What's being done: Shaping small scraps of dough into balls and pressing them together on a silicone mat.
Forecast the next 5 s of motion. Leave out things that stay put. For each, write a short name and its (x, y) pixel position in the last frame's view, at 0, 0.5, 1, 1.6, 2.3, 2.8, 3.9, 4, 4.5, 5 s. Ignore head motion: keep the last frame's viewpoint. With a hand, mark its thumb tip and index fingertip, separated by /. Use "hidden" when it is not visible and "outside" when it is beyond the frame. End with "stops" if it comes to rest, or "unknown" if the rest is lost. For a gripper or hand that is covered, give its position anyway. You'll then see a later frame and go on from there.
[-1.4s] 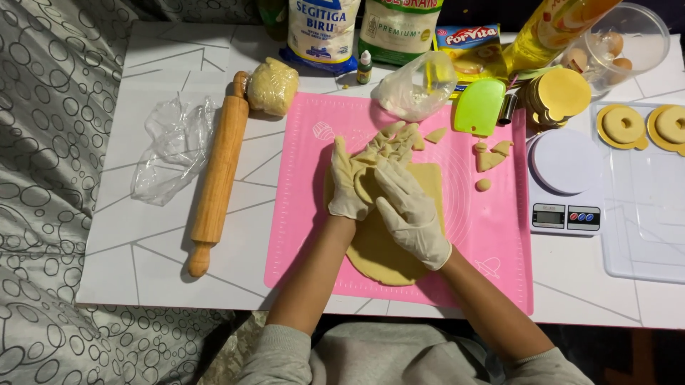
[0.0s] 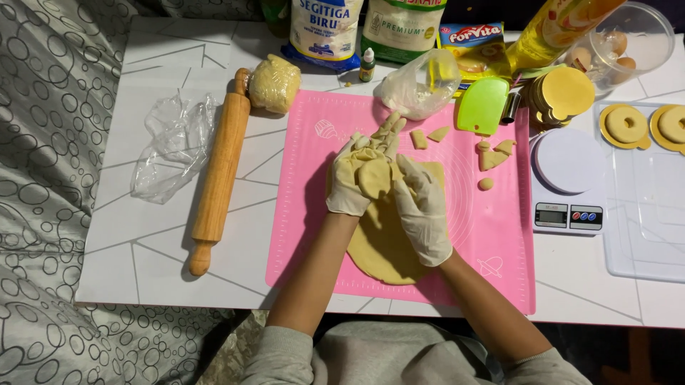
clump of dough scraps: (372, 169) (389, 182) (405, 150) (405, 147) (405, 156) (399, 151) (399, 152) (401, 147) (399, 150) (402, 156)
left hand: (359, 133)/(374, 148) (383, 133)/(387, 145) (419, 151)/(418, 139) (411, 146)/(410, 139) (409, 153)/(407, 145) (397, 146)/(396, 136) (403, 143)/(398, 140) (402, 140)/(395, 138) (408, 142)/(398, 141) (404, 151)/(400, 144)
right hand: (386, 187)/(387, 160) (393, 180)/(398, 175) (403, 144)/(406, 132) (416, 133)/(415, 137) (412, 139)/(413, 147) (412, 139)/(412, 147) (406, 141)/(409, 143) (401, 140)/(406, 141) (405, 139)/(409, 144) (406, 138)/(409, 145)

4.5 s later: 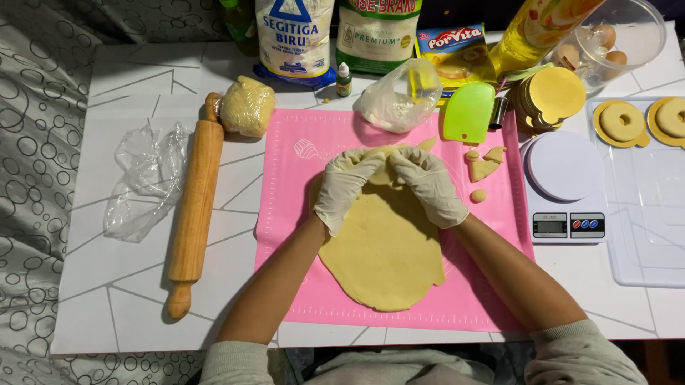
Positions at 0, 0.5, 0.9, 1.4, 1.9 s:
left hand: (391, 159)/(381, 157) (389, 167)/(384, 160) (392, 165)/(383, 158) (383, 158)/(370, 160) (372, 152)/(369, 149)

